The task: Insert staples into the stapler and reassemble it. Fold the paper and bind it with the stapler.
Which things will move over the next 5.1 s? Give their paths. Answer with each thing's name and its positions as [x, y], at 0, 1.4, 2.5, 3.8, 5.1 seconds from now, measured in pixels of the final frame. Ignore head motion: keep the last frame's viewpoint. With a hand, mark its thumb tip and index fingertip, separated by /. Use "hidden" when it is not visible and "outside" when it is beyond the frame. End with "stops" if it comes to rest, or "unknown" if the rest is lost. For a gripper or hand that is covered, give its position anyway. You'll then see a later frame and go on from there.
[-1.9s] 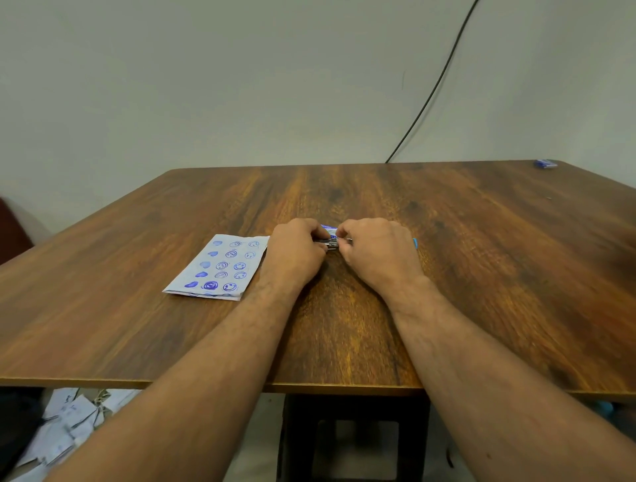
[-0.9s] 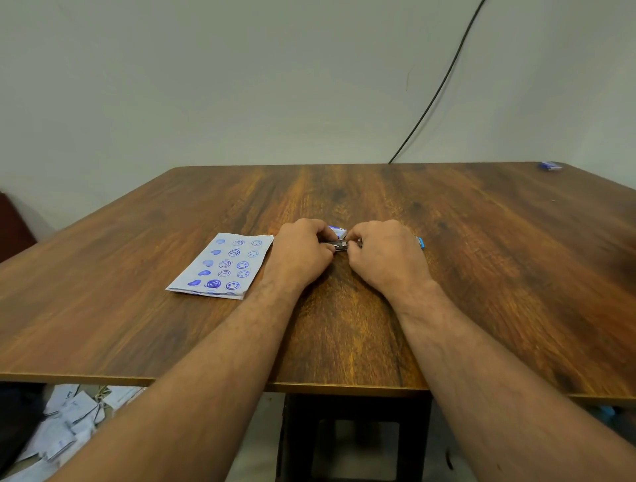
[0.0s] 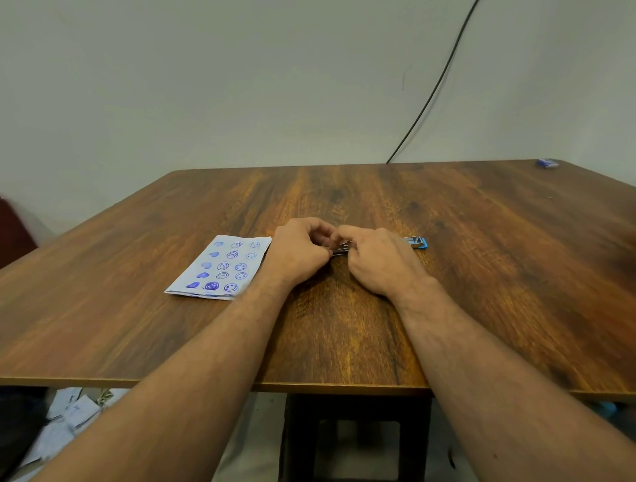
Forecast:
small blue and metal stapler: [347, 247] [344, 232] [336, 232] [343, 225] [343, 247]
left hand: [327, 252]/[340, 238] [306, 230]/[318, 227] [324, 232]/[333, 223] [319, 224]/[332, 225] [304, 249]/[284, 234]
right hand: [354, 246]/[332, 243] [370, 233]/[371, 223] [341, 226]/[337, 218] [328, 227]/[348, 230] [327, 253]/[336, 232]

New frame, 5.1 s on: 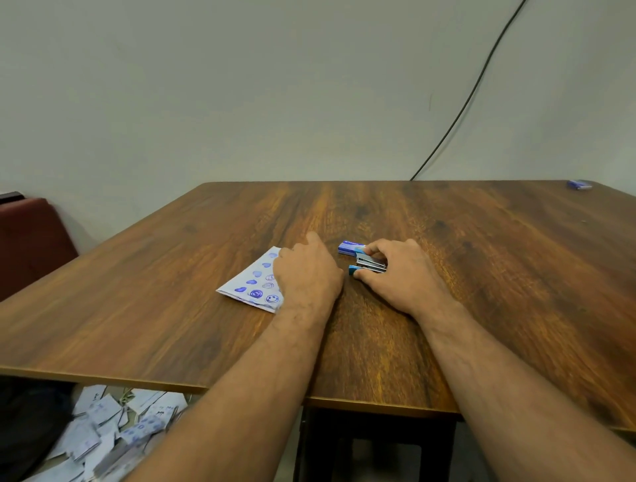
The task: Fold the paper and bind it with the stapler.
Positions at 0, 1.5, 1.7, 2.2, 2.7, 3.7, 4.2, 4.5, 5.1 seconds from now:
small blue and metal stapler: [370, 264] [405, 271] stops
white paper with blue stamps: [261, 280] [365, 266] [365, 261] [369, 244] [372, 248] [361, 257] [358, 267] [363, 262] [343, 227]
left hand: [331, 265]/[312, 249] [345, 243]/[330, 216] [341, 242]/[326, 215] [351, 240]/[349, 236] [348, 244]/[350, 235] [350, 253]/[348, 233] [351, 250]/[350, 253] [338, 239]/[349, 255] [321, 232]/[311, 222]
right hand: [354, 269]/[363, 249] [407, 239]/[390, 227] [418, 223]/[405, 209] [377, 242]/[377, 236] [387, 239]/[382, 225] [374, 246]/[373, 230] [367, 247]/[365, 248] [375, 239]/[373, 240] [389, 227]/[380, 236]

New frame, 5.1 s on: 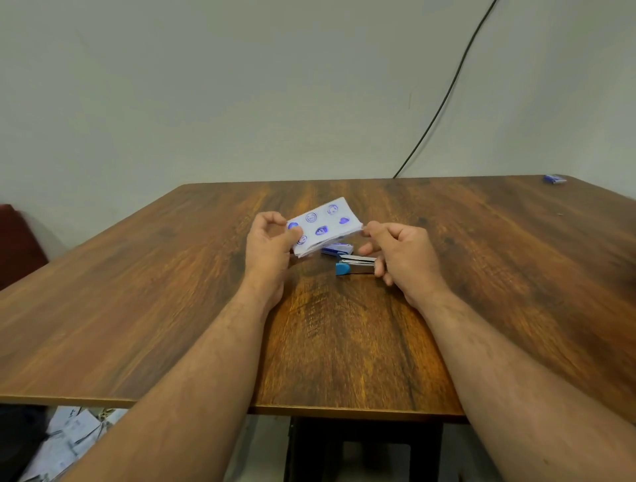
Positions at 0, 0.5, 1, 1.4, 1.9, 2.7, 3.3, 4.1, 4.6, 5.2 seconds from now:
small blue and metal stapler: [357, 265] [353, 262] [349, 240] [340, 242] [337, 244] [344, 252] [350, 257] [348, 259] [349, 259] [354, 250]
white paper with blue stamps: [324, 226] [317, 217] [322, 214] [324, 216] [325, 214] [333, 217] [335, 219] [337, 219] [337, 221] [330, 222]
left hand: [302, 232]/[291, 222] [303, 231]/[303, 218] [315, 233]/[309, 216] [319, 236]/[313, 216] [322, 238]/[314, 215] [325, 245]/[321, 217] [321, 238]/[322, 221] [325, 239]/[325, 223] [321, 238]/[323, 225] [315, 238]/[322, 223]
right hand: [371, 224]/[362, 234] [353, 262]/[350, 252] [337, 261]/[353, 237] [327, 255]/[338, 239] [330, 224]/[353, 226] [332, 225]/[326, 246] [329, 229]/[326, 247] [326, 232]/[326, 247] [327, 233]/[327, 250] [339, 219]/[333, 240]

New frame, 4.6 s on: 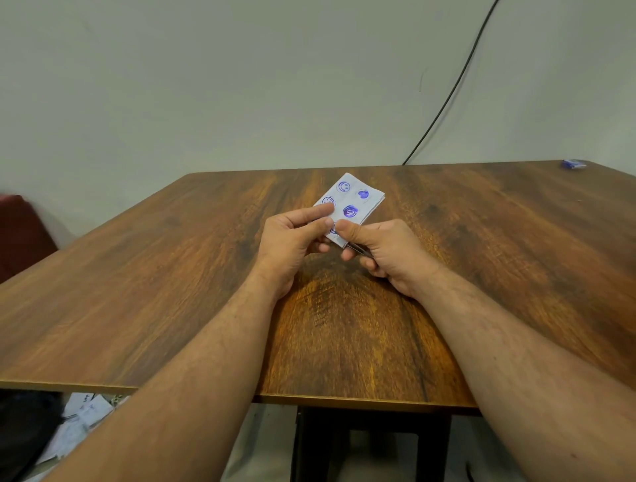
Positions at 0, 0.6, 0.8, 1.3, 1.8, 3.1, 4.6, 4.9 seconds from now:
small blue and metal stapler: [359, 246] [363, 237] [361, 239] [360, 242] [361, 242] [368, 235] stops
white paper with blue stamps: [346, 208] [338, 208] [335, 210] [335, 213] [337, 218] [330, 220] stops
left hand: [329, 225]/[331, 211] [323, 225]/[331, 209] [322, 229]/[339, 218] [333, 235]/[344, 225] [340, 240]/[344, 213] [325, 245]/[342, 228] [326, 235]/[336, 224] [326, 236]/[336, 224]
right hand: [335, 220]/[336, 237] [348, 205]/[342, 227] [345, 207]/[341, 230] [344, 215]/[338, 231] [343, 213]/[338, 233] [353, 205]/[348, 228] [351, 211]/[349, 231] [352, 211]/[351, 231]

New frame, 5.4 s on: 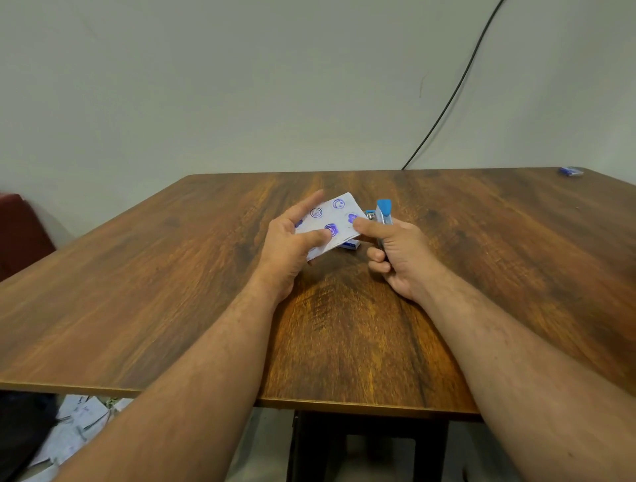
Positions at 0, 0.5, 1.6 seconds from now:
small blue and metal stapler: [382, 218] [376, 222] [374, 237]
white paper with blue stamps: [331, 224] [339, 233] [288, 254]
left hand: [331, 238]/[325, 196] [356, 245]/[343, 212] [294, 261]/[279, 248]
right hand: [353, 223]/[361, 223] [350, 238]/[358, 227] [370, 241]/[377, 236]

